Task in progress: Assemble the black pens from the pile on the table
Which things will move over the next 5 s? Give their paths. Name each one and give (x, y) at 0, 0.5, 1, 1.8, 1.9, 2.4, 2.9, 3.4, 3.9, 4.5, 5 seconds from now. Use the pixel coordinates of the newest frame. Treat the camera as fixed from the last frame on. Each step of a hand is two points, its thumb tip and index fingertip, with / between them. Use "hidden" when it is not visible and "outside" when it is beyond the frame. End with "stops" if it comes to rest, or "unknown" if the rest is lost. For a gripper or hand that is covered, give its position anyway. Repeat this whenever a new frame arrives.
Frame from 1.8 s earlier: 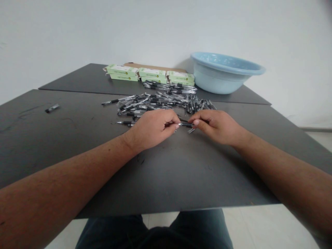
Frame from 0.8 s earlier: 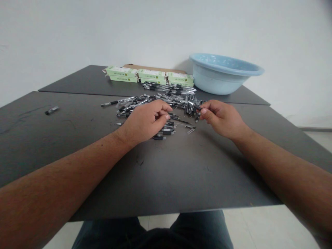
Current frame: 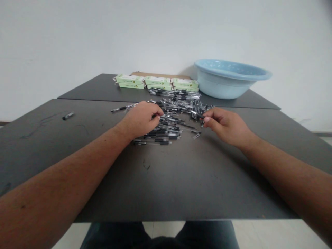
black gel pen with clear barrel: (202, 118) (202, 119) (201, 120) (201, 121) (201, 121) (200, 121) (200, 121) (200, 122) (201, 124) (217, 136) (213, 138)
left hand: (159, 117)/(162, 116) (172, 129)/(174, 127) (172, 128)/(173, 128) (171, 129)/(173, 129) (171, 129)/(174, 129) (171, 130)/(174, 129) (170, 130)/(174, 129) (167, 126)/(173, 120) (163, 125)/(171, 120) (163, 124)/(171, 120) (160, 120)/(168, 116)
right hand: (204, 119)/(204, 122) (203, 121)/(202, 123) (203, 122)/(200, 123) (202, 122)/(200, 124) (202, 122)/(200, 124) (202, 123)/(200, 124) (202, 123)/(200, 125) (202, 123)/(200, 126) (203, 125)/(201, 126) (221, 138)/(219, 138) (198, 124)/(194, 123)

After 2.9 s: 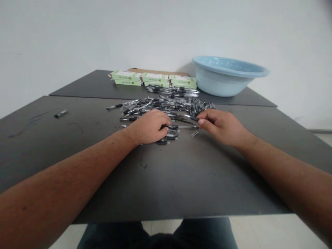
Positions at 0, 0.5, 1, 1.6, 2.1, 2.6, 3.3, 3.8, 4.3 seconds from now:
black gel pen with clear barrel: (197, 119) (198, 120) (199, 122) (214, 134) (210, 136) stops
left hand: (167, 128)/(172, 127) (164, 124)/(171, 118) (160, 123)/(169, 118) (160, 122)/(168, 117) (157, 118)/(165, 113) stops
right hand: (199, 121)/(197, 123) (200, 121)/(198, 123) (201, 123)/(199, 124) (218, 136)/(216, 136) (195, 121)/(192, 121) (179, 120)/(175, 122) (178, 119)/(175, 119) (180, 113)/(179, 112) (178, 114)/(172, 114)

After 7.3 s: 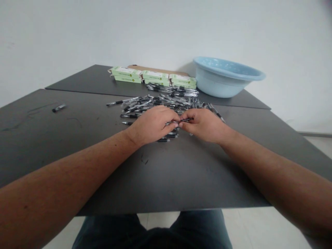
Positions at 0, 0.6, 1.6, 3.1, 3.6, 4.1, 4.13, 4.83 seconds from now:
black gel pen with clear barrel: (182, 120) (192, 113) (188, 120) (182, 123) stops
left hand: (176, 124)/(178, 123) (173, 120)/(169, 117) (177, 120)/(174, 117) (177, 126)/(181, 123) stops
right hand: (181, 124)/(179, 125) (191, 112)/(184, 107) (187, 118)/(184, 118) (183, 125)/(184, 125) (187, 121)/(183, 120) (185, 123)/(181, 121) (185, 124)/(182, 121) (184, 125)/(184, 123)

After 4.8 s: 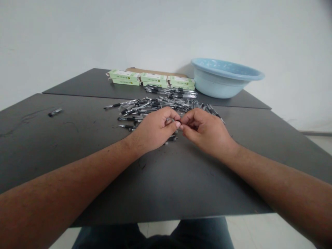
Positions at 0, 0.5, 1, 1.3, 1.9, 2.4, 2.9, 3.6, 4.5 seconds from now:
left hand: (178, 124)/(178, 124) (174, 120)/(178, 122) (177, 123)/(183, 121) (180, 124)/(181, 121) (181, 125)/(182, 120) (180, 126)/(181, 124) (182, 127)/(185, 125) (183, 130)/(177, 126) (185, 129)/(177, 127)
right hand: (183, 127)/(182, 125) (185, 125)/(183, 118) (186, 124)/(184, 118) (185, 125)/(184, 118) (184, 124)/(184, 117) (184, 123)/(184, 117) (184, 123)/(183, 118) (182, 125)/(182, 119) (185, 128)/(179, 124)

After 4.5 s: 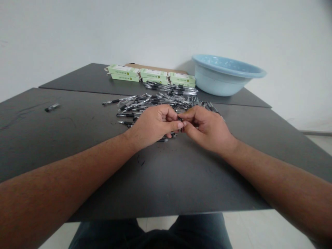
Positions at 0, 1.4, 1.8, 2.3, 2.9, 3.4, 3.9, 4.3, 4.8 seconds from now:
black gel pen with clear barrel: (183, 121) (188, 117) (188, 116) (188, 116) (185, 116) (188, 119) (188, 119) (189, 124) (211, 117)
left hand: (185, 125)/(176, 124) (182, 119)/(179, 117) (183, 119)/(180, 118) (181, 119)/(180, 117) (175, 118)/(178, 116) (180, 121)/(184, 115) (180, 120)/(184, 116) (181, 123)/(184, 120) (177, 113)/(177, 112)
right hand: (184, 125)/(179, 120) (184, 121)/(181, 117) (185, 121)/(181, 116) (184, 120)/(181, 116) (184, 119)/(185, 119) (186, 121)/(188, 125) (187, 122)/(188, 126) (186, 126)/(188, 130) (208, 111)/(206, 112)

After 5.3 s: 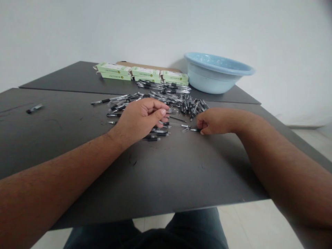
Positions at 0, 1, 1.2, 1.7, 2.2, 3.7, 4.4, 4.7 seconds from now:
black gel pen with clear barrel: (199, 130) (184, 120) (183, 120) (180, 120) (178, 119) hidden hidden hidden
left hand: (167, 111)/(168, 110) (170, 118)/(171, 117) (170, 120)/(172, 119) (169, 119)/(170, 119) (168, 121)/(170, 118) (163, 114)/(163, 107) (161, 116)/(166, 110) (158, 116)/(163, 110)
right hand: (204, 132)/(201, 132) (189, 122)/(185, 122) (185, 123)/(181, 122) (181, 121)/(176, 120) (179, 121)/(175, 120) (182, 91)/(182, 91) (196, 94)/(192, 93) (198, 108)/(192, 106)

